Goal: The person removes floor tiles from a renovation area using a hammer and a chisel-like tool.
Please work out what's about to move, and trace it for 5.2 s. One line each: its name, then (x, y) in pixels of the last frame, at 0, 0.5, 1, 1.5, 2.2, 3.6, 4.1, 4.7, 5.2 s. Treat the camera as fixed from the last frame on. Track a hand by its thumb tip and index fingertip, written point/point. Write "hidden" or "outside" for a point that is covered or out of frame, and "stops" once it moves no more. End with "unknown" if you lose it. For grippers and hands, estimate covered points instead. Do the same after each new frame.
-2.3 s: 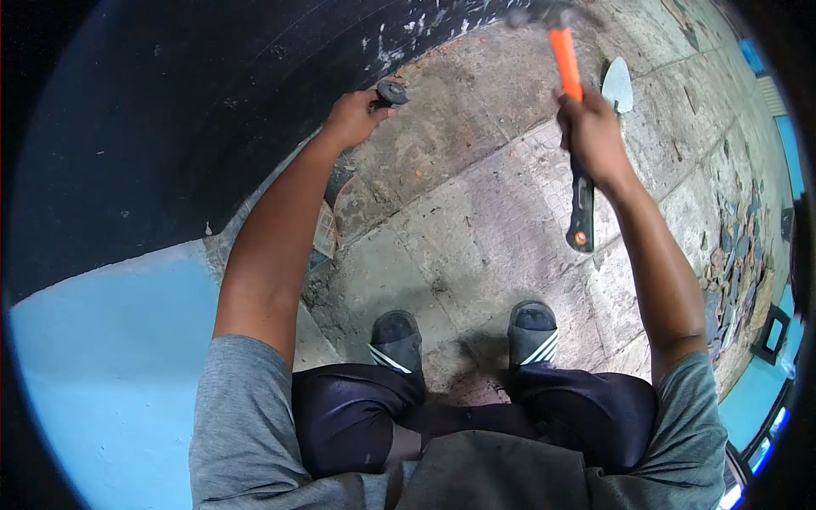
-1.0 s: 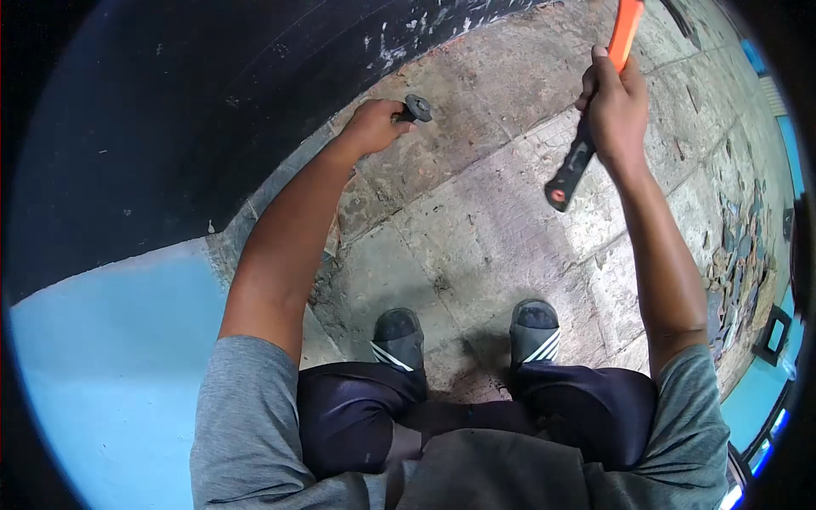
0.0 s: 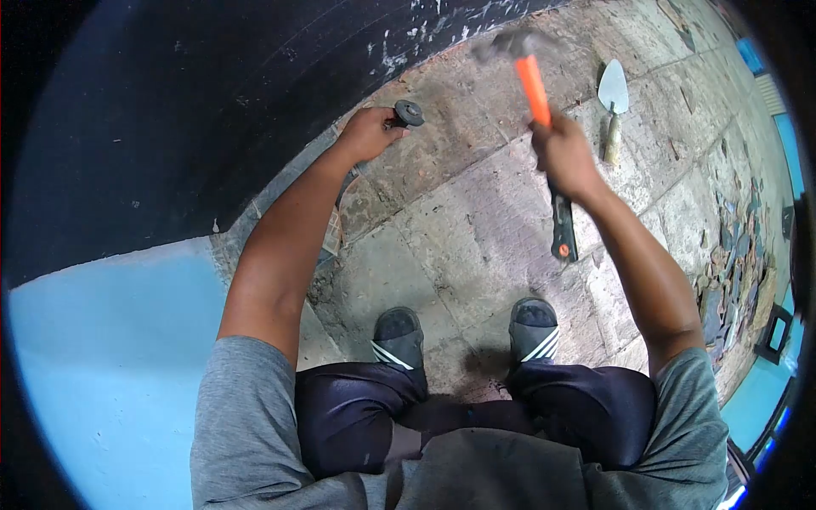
claw hammer with orange and black handle: (544, 130) (500, 168) (515, 179) (570, 70) (508, 179) (511, 127) (531, 79) (509, 154) (500, 111)
chisel with round black hand guard: (393, 121) (393, 123) (378, 112) (385, 113) (391, 115) (410, 123) (406, 124) (411, 122) (390, 101)
left hand: (406, 134)/(399, 122) (408, 135)/(402, 122) (394, 122)/(388, 110) (400, 122)/(393, 110) (401, 122)/(394, 107) (410, 133)/(410, 114) (400, 130)/(404, 121) (407, 124)/(408, 114) (388, 109)/(390, 103)
right hand: (527, 119)/(530, 131) (486, 164)/(495, 169) (502, 174)/(508, 181) (554, 49)/(549, 69) (494, 163)/(491, 173) (496, 115)/(503, 99) (516, 66)/(528, 53) (491, 133)/(502, 122) (482, 87)/(489, 75)

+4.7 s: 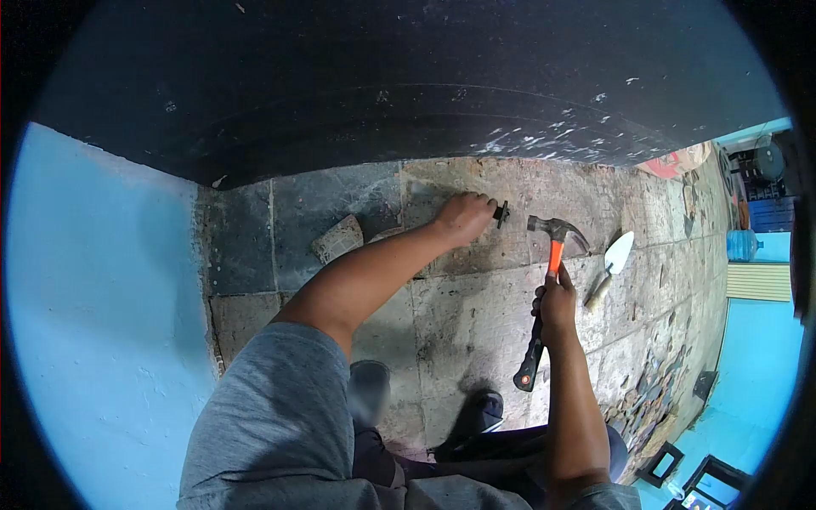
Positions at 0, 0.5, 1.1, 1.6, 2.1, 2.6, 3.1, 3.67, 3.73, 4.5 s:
claw hammer with orange and black handle: (549, 291) (569, 262) (604, 241) (538, 279) (550, 279) (597, 271) (529, 277) (552, 285) (550, 286) (583, 286)
chisel with round black hand guard: (485, 215) (475, 184) (476, 179) (476, 207) (476, 196) (473, 198) (477, 220) (475, 208) (477, 203) (476, 197)
left hand: (481, 216)/(485, 206) (471, 190)/(474, 185) (468, 182)/(471, 174) (472, 213)/(475, 204) (475, 202)/(472, 195) (470, 201)/(472, 197) (474, 223)/(478, 216) (473, 218)/(475, 207) (477, 214)/(476, 200) (484, 217)/(479, 201)
right hand: (549, 271)/(554, 261) (572, 241)/(574, 229) (608, 224)/(613, 214) (545, 264)/(541, 253) (559, 265)/(562, 252) (606, 256)/(608, 246) (531, 260)/(537, 248) (559, 270)/(561, 257) (557, 270)/(560, 257) (596, 268)/(602, 256)

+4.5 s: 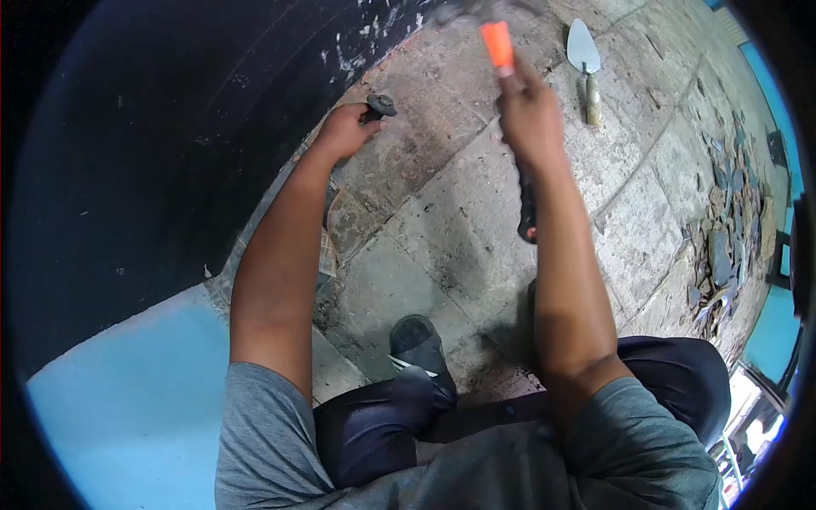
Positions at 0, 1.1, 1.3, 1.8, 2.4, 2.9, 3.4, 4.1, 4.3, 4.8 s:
claw hammer with orange and black handle: (514, 105) (492, 128) (544, 75) (425, 183) (466, 147) (460, 132) (415, 116) (443, 127) (464, 128) (497, 92)
chisel with round black hand guard: (365, 116) (349, 112) (346, 109) (314, 171) (310, 116) (318, 112) (333, 110) (334, 102) stops
left hand: (385, 125)/(375, 116) (367, 120)/(361, 112) (367, 117)/(362, 108) (327, 178)/(320, 167) (332, 117)/(328, 104) (339, 116)/(334, 105) (350, 115)/(346, 103) (350, 109)/(348, 99) stops
right hand: (502, 72)/(508, 56) (481, 99)/(485, 83) (533, 44)/(538, 31) (417, 168)/(414, 149) (454, 123)/(459, 107) (447, 105)/(453, 86) (397, 96)/(399, 72) (428, 107)/(432, 86) (454, 105)/(459, 84) (485, 64)/(493, 51)

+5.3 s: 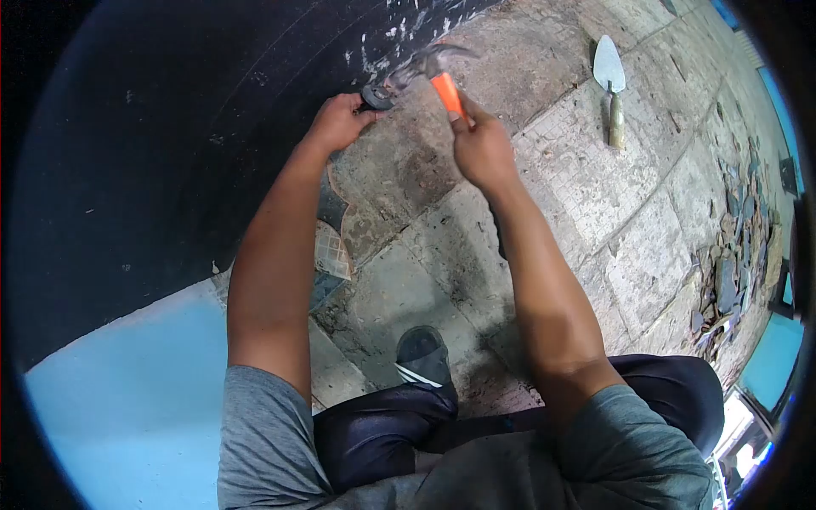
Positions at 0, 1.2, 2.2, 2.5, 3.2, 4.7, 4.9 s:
claw hammer with orange and black handle: (468, 136) (509, 179) (610, 197) (463, 204) (506, 199) (520, 208) (512, 203)
chisel with round black hand guard: (362, 107) (360, 140) (365, 143) (383, 145) (373, 151) (350, 138) (354, 147)
left hand: (378, 118)/(376, 107) (378, 148)/(374, 136) (383, 152)/(380, 138) (395, 159)/(390, 145) (393, 158)/(386, 137) (373, 142)/(369, 127) (374, 158)/(372, 141)
right hand: (455, 116)/(461, 94) (488, 130)/(493, 113) (578, 99)/(583, 78) (443, 163)/(448, 142) (485, 146)/(494, 126) (503, 170)/(508, 190) (494, 165)/(498, 183)

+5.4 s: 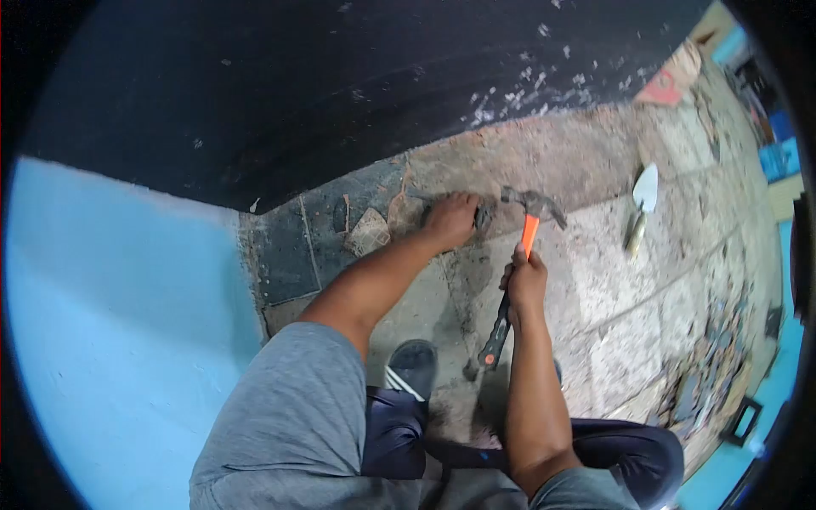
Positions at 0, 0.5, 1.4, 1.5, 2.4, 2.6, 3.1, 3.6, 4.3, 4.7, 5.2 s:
claw hammer with orange and black handle: (520, 270) (521, 272) (491, 290) (489, 290) (553, 294) (546, 297) stops
chisel with round black hand guard: (468, 218) (472, 204) (450, 184) (452, 193) (449, 194) (497, 208) (571, 366) (540, 397) (457, 384) (448, 368) (454, 373)
pointed trowel with pale handle: (643, 204) (643, 204) (643, 204) (643, 204) (643, 204) (643, 204) (643, 204) (645, 203) (364, 306) (425, 240) (496, 319)
pale tile piece with grid pattern: (367, 232) (367, 232) (367, 232) (367, 232) (367, 232) (367, 232) (367, 232) (367, 232) (367, 232) (440, 225) (514, 151)
long dark tile shard: (393, 198) (393, 198) (393, 198) (393, 198) (395, 197) (426, 223) (450, 227) (450, 227) (450, 227) (489, 223) (556, 205)
small dark oval tile shard: (340, 214) (340, 214) (340, 214) (340, 214) (340, 214) (340, 214) (340, 214) (340, 214) (340, 214) (409, 184) (534, 127)
left hand: (469, 218)/(474, 204) (472, 211)/(476, 194) (454, 191)/(455, 180) (455, 198)/(457, 187) (455, 203)/(456, 183) (503, 219)/(505, 203) (562, 387)/(578, 359) (559, 448)/(577, 419) (502, 434)/(490, 432) (484, 428)/(474, 424) (488, 429)/(480, 420)
right hand: (520, 244)/(512, 258) (520, 248)/(519, 257) (486, 263)/(483, 277) (485, 265)/(481, 279) (545, 270)/(545, 282) (562, 264)/(576, 265) (646, 232)/(654, 224) (631, 215)/(636, 215) (371, 309)/(372, 306) (441, 244)/(444, 240) (528, 327)/(526, 312)

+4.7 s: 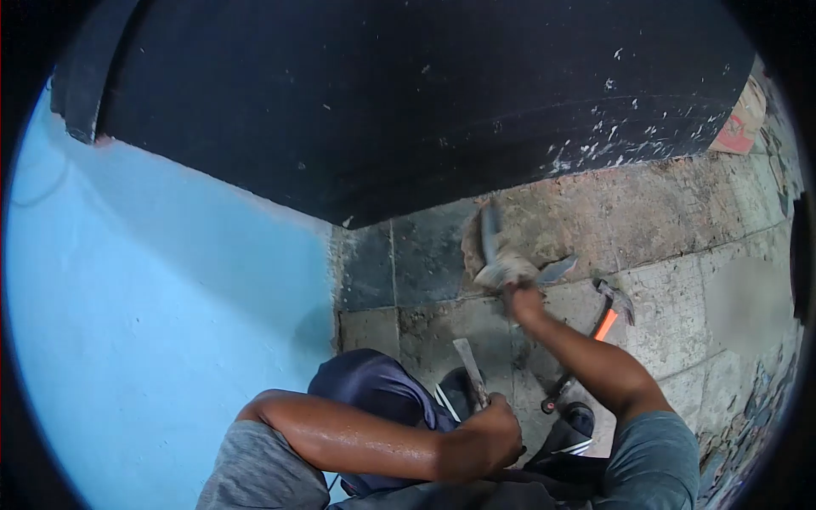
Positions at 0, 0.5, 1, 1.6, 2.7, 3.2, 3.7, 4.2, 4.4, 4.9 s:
chisel with round black hand guard: (482, 393) (485, 398) (506, 402) (513, 400) (515, 404) (523, 407) (524, 403) (523, 399) (530, 394) (526, 390)
pointed trowel with pale handle: (495, 278) (540, 360) (594, 256) (619, 226) (720, 283) (709, 274) (699, 256) (644, 305) (651, 300) (695, 248)
pale tile piece with grid pattern: (513, 265) (587, 202) (587, 202) (587, 202) (716, 253) (726, 266) hidden hidden hidden hidden
dark triangular tile shard: (541, 302) (541, 302) (633, 253) (650, 212) hidden hidden hidden hidden hidden hidden
long dark tile shard: (555, 270) (614, 260) stops
small dark oval tile shard: (490, 223) (612, 176) stops
left hand: (496, 453)/(490, 447) (498, 454)/(495, 444) (521, 445)/(519, 437) (524, 431)/(525, 426) (520, 441)/(526, 432) (525, 435)/(534, 427) (528, 432)/(529, 426) (529, 430)/(529, 424) (536, 429)/(534, 424) unknown
right hand: (508, 284)/(512, 280) (568, 373)/(571, 360) (607, 284)/(613, 281) (633, 245)/(631, 236) (710, 299)/(708, 303) (707, 288)/(701, 294) (699, 292)/(698, 284) (658, 313)/(650, 313) (681, 312)/(670, 302) (706, 270)/(703, 266)

